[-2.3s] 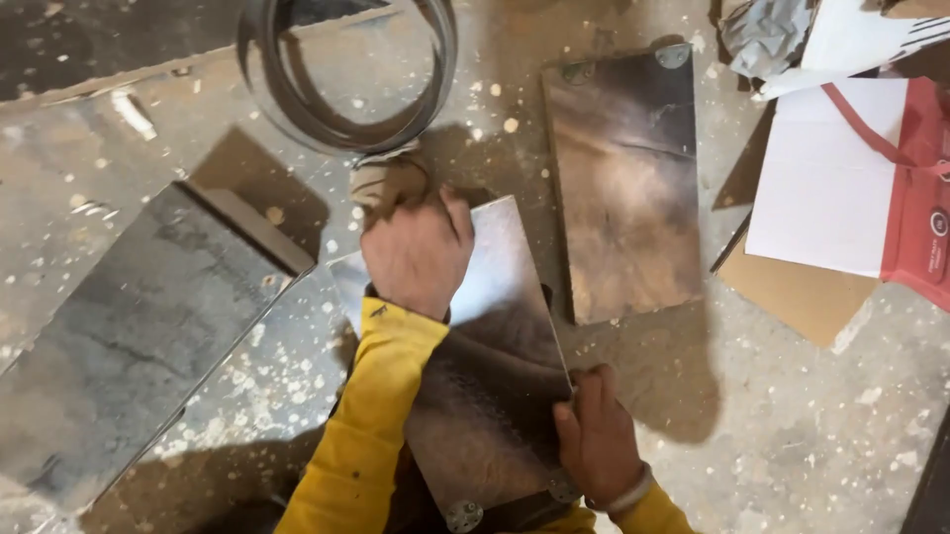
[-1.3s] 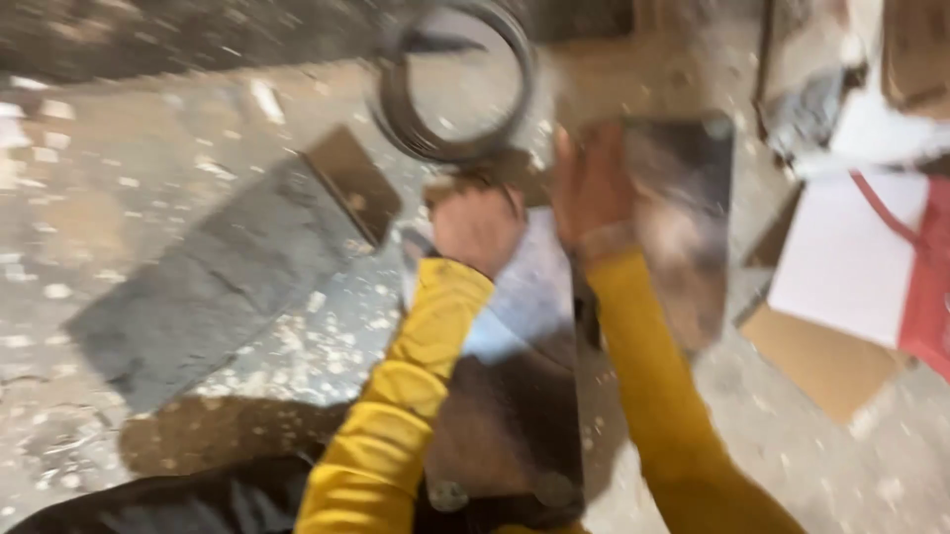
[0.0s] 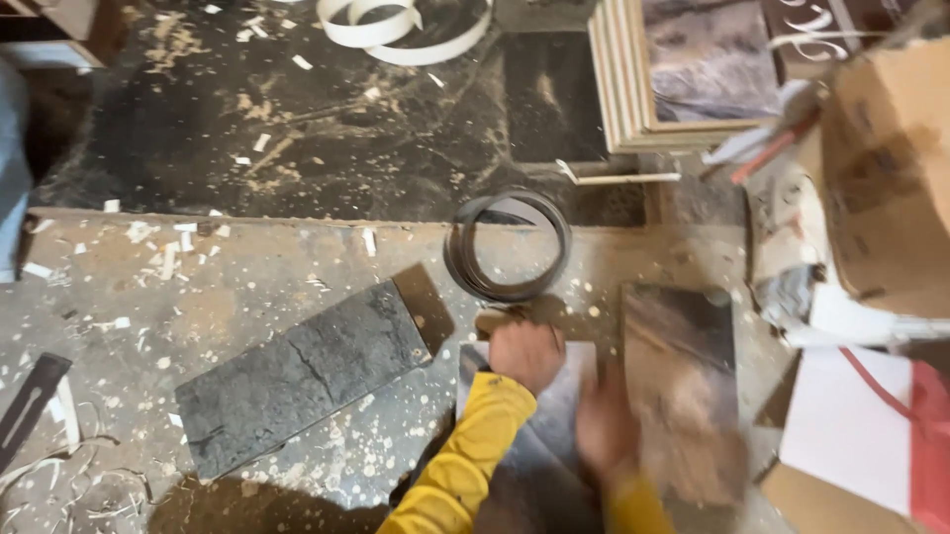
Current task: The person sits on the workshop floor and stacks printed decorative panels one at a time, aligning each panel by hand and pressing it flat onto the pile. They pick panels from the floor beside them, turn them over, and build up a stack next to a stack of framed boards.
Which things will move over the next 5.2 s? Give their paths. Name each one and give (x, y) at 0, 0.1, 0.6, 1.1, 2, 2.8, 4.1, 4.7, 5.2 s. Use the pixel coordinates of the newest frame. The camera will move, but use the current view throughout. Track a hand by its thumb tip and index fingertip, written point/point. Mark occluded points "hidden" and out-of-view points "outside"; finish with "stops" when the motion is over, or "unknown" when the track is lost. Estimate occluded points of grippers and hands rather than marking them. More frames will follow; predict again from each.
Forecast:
dark purple marble-print panel: (530, 445) (529, 456) (537, 444) (529, 456) (531, 460) (516, 518) outside (559, 506) outside
left hand: (554, 328)/(541, 349) (545, 332)/(531, 350) (555, 328)/(542, 352) (543, 331)/(536, 353) (542, 329)/(534, 350) (531, 344)/(520, 362) (513, 524)/(489, 506) (558, 447)/(551, 414) outside/(572, 533)
right hand: (592, 384)/(602, 382) (579, 305)/(595, 293) (590, 462)/(614, 452) (591, 461)/(607, 455) (604, 487)/(618, 478) outside outside (671, 523)/(685, 490) outside

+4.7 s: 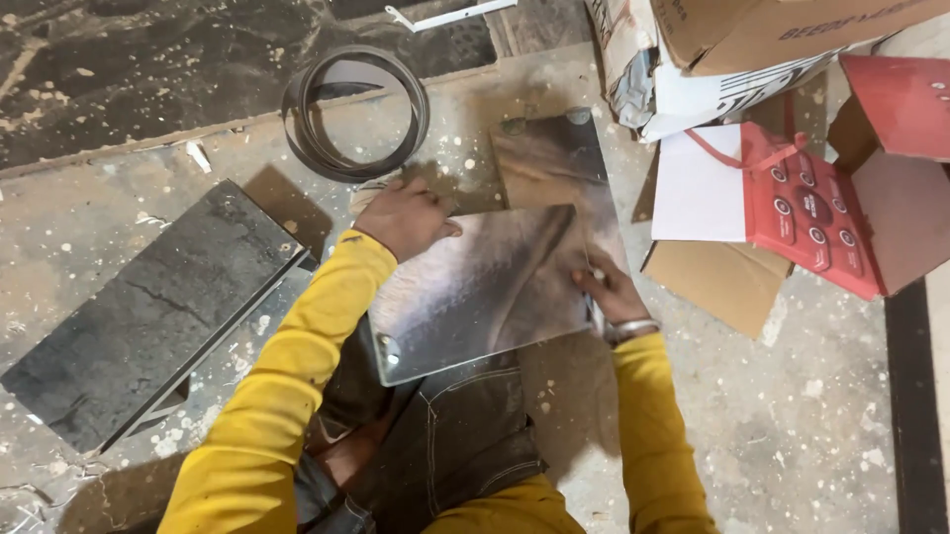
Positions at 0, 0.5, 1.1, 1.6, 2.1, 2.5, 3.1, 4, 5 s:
dark purple marble-print panel: (478, 292) (499, 312) (569, 272) (570, 232) (569, 198) (569, 199) (561, 199) (541, 190) (563, 212)
small folded sandpaper piece: (594, 304) (560, 463) (571, 414) (569, 361) (562, 328) (561, 328) (601, 214) hidden hidden
left hand: (457, 233)/(445, 211) (487, 326)/(481, 286) (529, 296)/(525, 257) (535, 255)/(540, 213) (535, 222)/(509, 172) (533, 221)/(507, 177) (528, 227)/(519, 227) (525, 216)/(513, 218) (507, 208)/(491, 185)
right hand: (573, 274)/(581, 249) (561, 421)/(560, 396) (586, 373)/(591, 371) (586, 323)/(585, 319) (580, 291)/(580, 291) (578, 290)/(579, 288) (603, 203)/(621, 187) (591, 134)/(603, 154) (591, 135)/(606, 129)

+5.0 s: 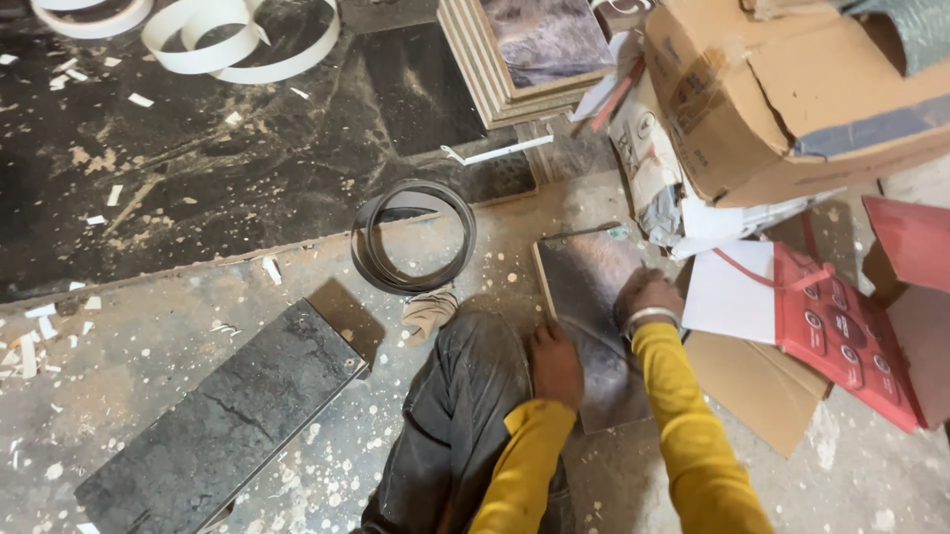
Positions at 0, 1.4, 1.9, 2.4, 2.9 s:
pink-brown marble-print panel: (546, 37) (566, 133) (480, 409) (468, 466) (423, 463)
small folded sandpaper piece: hidden (585, 276) outside outside outside
left hand: (568, 342)/(551, 320) (541, 381)/(543, 362) (418, 451)/(397, 412) (387, 480)/(384, 456) (365, 507)/(374, 479)
right hand: (645, 272)/(658, 266) (582, 233)/(575, 242) outside/(533, 498) outside/(569, 526) (575, 517)/(555, 497)

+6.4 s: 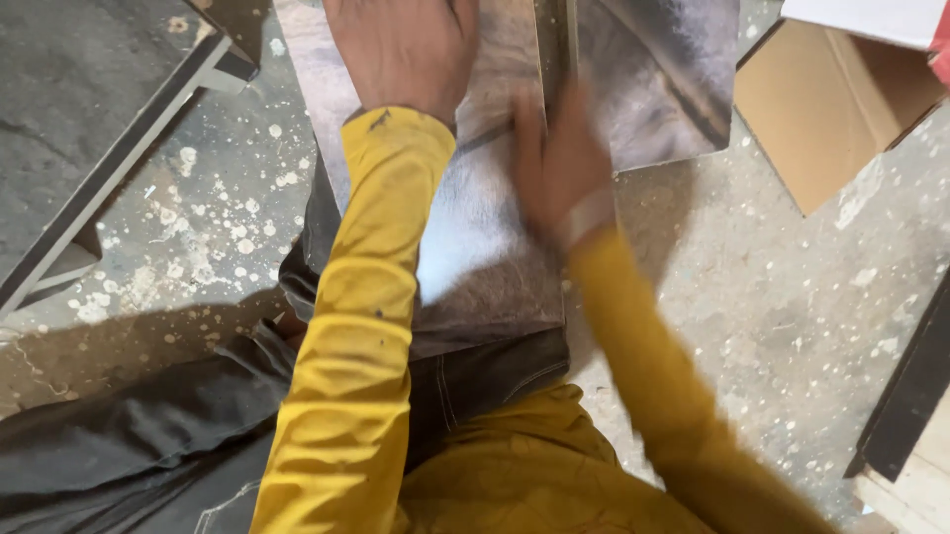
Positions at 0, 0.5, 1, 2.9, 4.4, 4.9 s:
pink-brown marble-print panel: hidden hidden (468, 164) (463, 179) (444, 186) (435, 183)
right hand: (524, 113)/(556, 95) (536, 243)/(566, 236) (522, 182)/(557, 148) (599, 226)/(602, 214) (526, 141)/(555, 92) outside

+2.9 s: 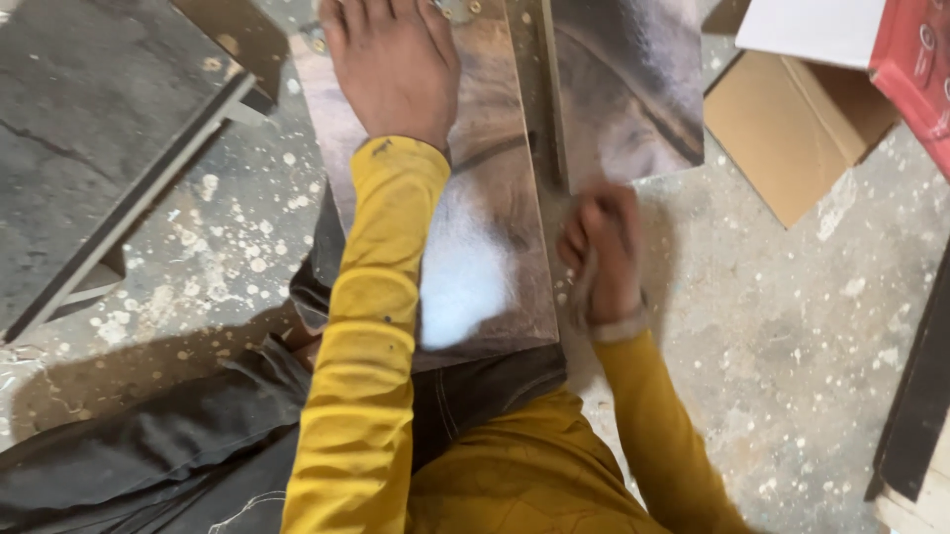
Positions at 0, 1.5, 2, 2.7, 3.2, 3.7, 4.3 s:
pink-brown marble-print panel: (460, 178) (443, 182) (435, 178) (427, 162) (425, 157) (417, 163) (426, 184)
right hand: (586, 217)/(588, 206) (514, 137)/(539, 97) outside (498, 41)/(513, 47) outside outside outside

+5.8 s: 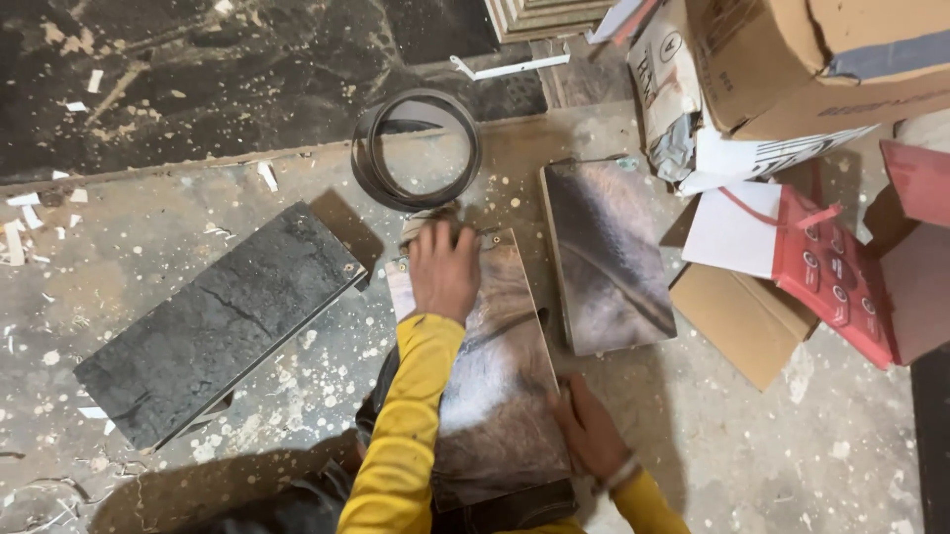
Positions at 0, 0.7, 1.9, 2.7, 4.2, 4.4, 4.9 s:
pink-brown marble-print panel: (482, 363) (531, 342) (541, 324) (622, 255) (624, 240) stops
lilac marble-print panel: hidden hidden hidden hidden outside (569, 44) (479, 335)
small folded sandpaper piece: hidden (618, 495) (597, 480) (699, 302) (553, 100) (574, 170) (609, 407)
left hand: (478, 241)/(468, 235) (474, 333)/(463, 318) (490, 339)/(479, 303) (599, 312)/(597, 270) (546, 282)/(543, 276) (524, 291)/(529, 276) (325, 377)/(378, 345)
right hand: (550, 397)/(552, 380) (610, 452)/(594, 421) (600, 433)/(607, 395) (700, 320)/(712, 306) (565, 32)/(559, 48) (582, 121)/(582, 132) (600, 354)/(587, 344)

